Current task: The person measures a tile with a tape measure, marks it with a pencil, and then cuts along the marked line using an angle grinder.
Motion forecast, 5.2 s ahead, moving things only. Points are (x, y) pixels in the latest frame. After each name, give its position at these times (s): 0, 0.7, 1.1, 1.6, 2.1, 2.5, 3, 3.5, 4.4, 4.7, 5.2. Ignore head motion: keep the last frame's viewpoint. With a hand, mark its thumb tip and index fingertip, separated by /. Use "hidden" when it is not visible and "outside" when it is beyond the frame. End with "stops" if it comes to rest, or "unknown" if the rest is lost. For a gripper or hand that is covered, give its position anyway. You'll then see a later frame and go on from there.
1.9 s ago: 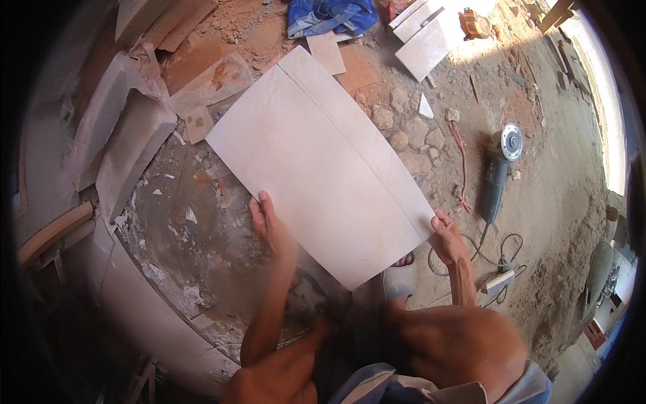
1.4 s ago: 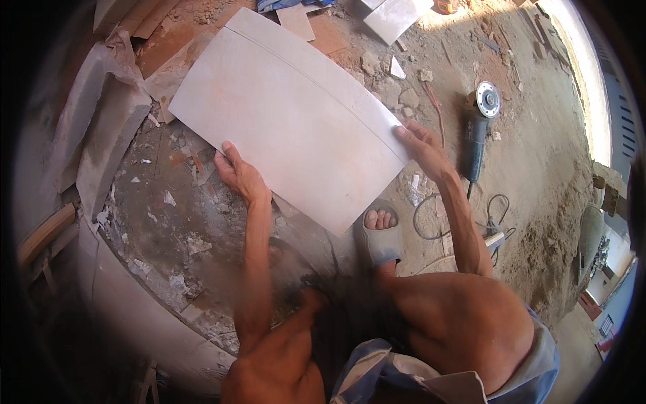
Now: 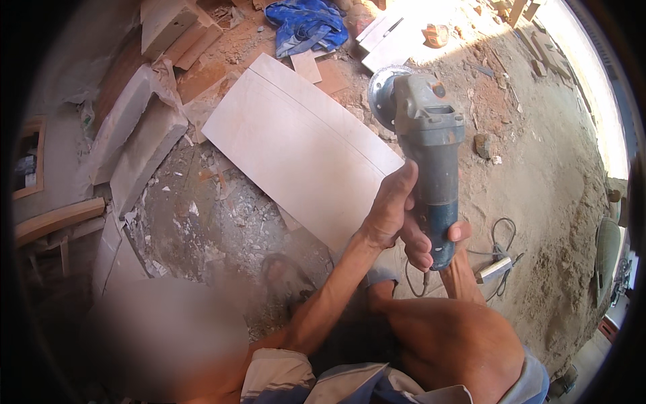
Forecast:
large white ceramic tile: (303, 146) (303, 146) (303, 146) (303, 146) (291, 152) (282, 140) stops
blue angle grinder: (432, 162) (368, 168) (302, 154) (263, 110) (258, 99) (258, 98) stops
left hand: (408, 159)/(446, 175) (309, 173)/(381, 173) (247, 166)/(293, 148) (252, 148)/(235, 154) (257, 155)/(247, 163) (253, 119)/(238, 116) (248, 112)/(239, 105) (249, 112)/(237, 105) (249, 112)/(238, 105) (248, 112)/(238, 106) (271, 149)/(236, 151)
right hand: (466, 231)/(412, 199) (384, 240)/(342, 214) (323, 220)/(307, 177) (278, 146)/(290, 122) (267, 125)/(281, 108) (260, 122)/(279, 106) (256, 119)/(279, 107) (256, 120)/(279, 107) (255, 119)/(279, 107) (256, 120)/(279, 107) (260, 120)/(279, 107)

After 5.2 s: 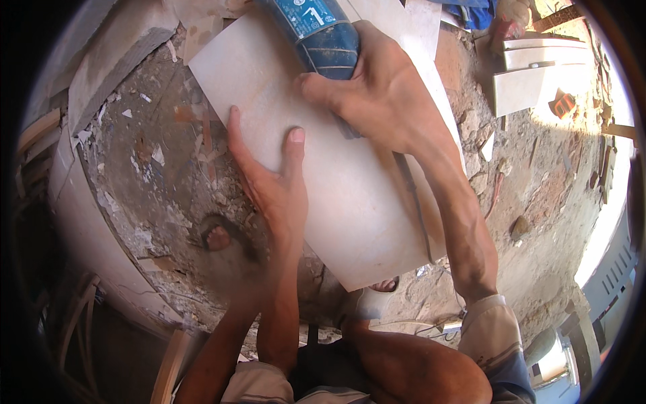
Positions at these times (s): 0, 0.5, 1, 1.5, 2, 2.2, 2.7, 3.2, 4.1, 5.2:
large white ceramic tile: (324, 129) (324, 131) (322, 130) (326, 132) (328, 134) (329, 135) (330, 136) (329, 143) (319, 136) (328, 140)
blue angle grinder: (305, 10) (309, 14) (303, 10) (317, 17) (321, 26) (322, 26) (322, 29) (328, 41) (340, 57) (353, 81)
right hand: (308, 88)/(348, 68) (315, 94)/(347, 71) (308, 86)/(349, 74) (317, 98)/(355, 88) (326, 109)/(360, 96) (325, 109)/(360, 95) (329, 111)/(358, 98) (334, 127)/(365, 103) (344, 144)/(368, 108) (357, 167)/(379, 132)

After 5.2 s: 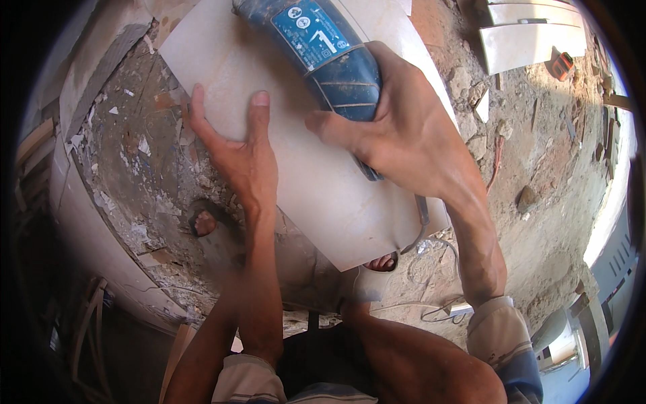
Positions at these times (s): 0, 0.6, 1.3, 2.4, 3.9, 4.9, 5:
large white ceramic tile: (296, 99) (300, 99) (303, 103) (305, 107) (310, 116) (315, 127) (315, 128)
blue angle grinder: (312, 33) (322, 45) (333, 60) (351, 87) (374, 129) (388, 154) (389, 156)
right hand: (325, 121)/(351, 85) (334, 134)/(358, 94) (343, 152)/(367, 106) (357, 179)/(379, 126) (380, 216)/(395, 158) (393, 232)/(407, 182) (393, 233)/(408, 186)

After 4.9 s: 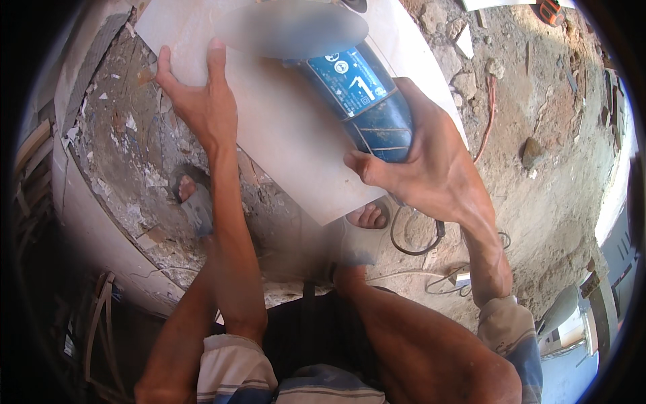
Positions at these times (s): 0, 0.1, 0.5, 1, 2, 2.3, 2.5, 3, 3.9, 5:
large white ceramic tile: (278, 71) (278, 72) (280, 75) (285, 78) (284, 73) (287, 73) (288, 73) (292, 71) (296, 71) (301, 71)
blue angle grinder: (345, 76) (347, 78) (354, 88) (363, 100) (373, 115) (377, 118) (379, 123) (383, 130) (389, 142) (399, 159)
right hand: (359, 160)/(376, 110) (360, 161)/(378, 113) (366, 174)/(380, 122) (373, 184)/(384, 130) (385, 203)/(392, 144) (389, 206)/(397, 148) (391, 210)/(398, 152) (393, 216)/(404, 162) (399, 226)/(407, 168) (404, 235)/(412, 174)

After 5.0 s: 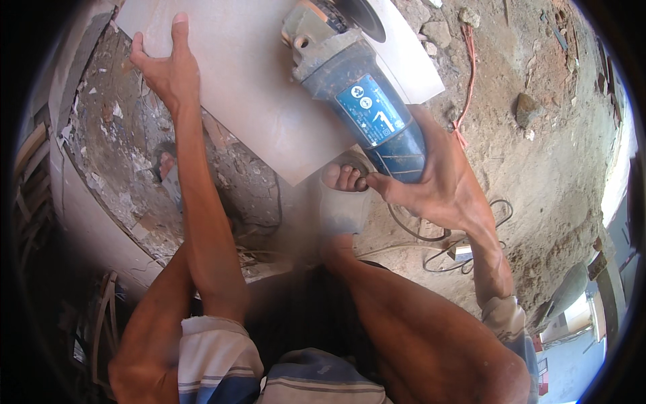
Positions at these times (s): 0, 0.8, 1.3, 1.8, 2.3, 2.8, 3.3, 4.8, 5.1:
large white ceramic tile: (266, 37) (270, 39) (271, 41) (272, 42) (274, 46) (275, 46) (276, 49) (231, 1) (242, 7)
blue angle grinder: (363, 101) (376, 116) (382, 125) (388, 132) (395, 141) (400, 148) (404, 155) (511, 119) (329, 92)
left hand: (187, 15)/(140, 40) (188, 14)/(139, 37) (189, 15)/(139, 38) (188, 15)/(138, 38) (188, 13)/(137, 38) (182, 14)/(135, 37) (175, 17)/(133, 37) (154, 15)/(163, 25) (147, 25)/(151, 34)
right hand: (377, 184)/(384, 120) (388, 197)/(395, 131) (392, 205)/(399, 140) (396, 206)/(405, 145) (401, 213)/(411, 155) (404, 219)/(415, 162) (409, 223)/(419, 165) (397, 253)/(460, 153) (321, 211)/(355, 120)

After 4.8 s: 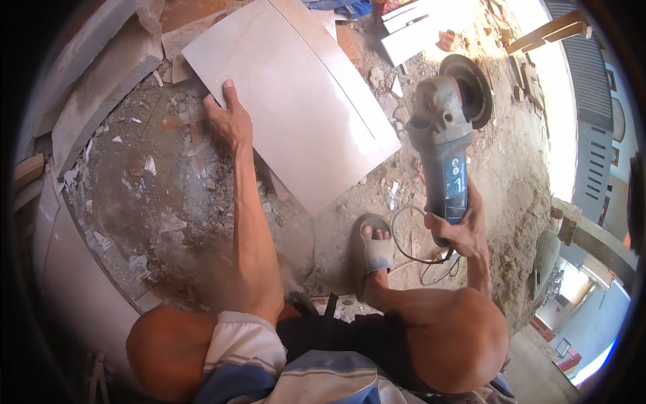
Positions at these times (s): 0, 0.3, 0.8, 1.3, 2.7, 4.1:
large white ceramic tile: (295, 96) (291, 100) (323, 116) (323, 116) (323, 116) (328, 134)
blue angle grinder: (447, 154) (372, 158) (337, 129) (339, 125) (339, 128) (354, 149)
left hand: (220, 84)/(214, 95) (213, 91)/(201, 100) (326, 133)/(304, 134) (343, 125)/(314, 123) (298, 139)/(258, 140) (291, 141)/(242, 146)
right hand: (423, 216)/(430, 175) (379, 215)/(380, 172) (356, 180)/(355, 147) (353, 170)/(354, 141) (354, 176)/(353, 147) (368, 197)/(366, 169)

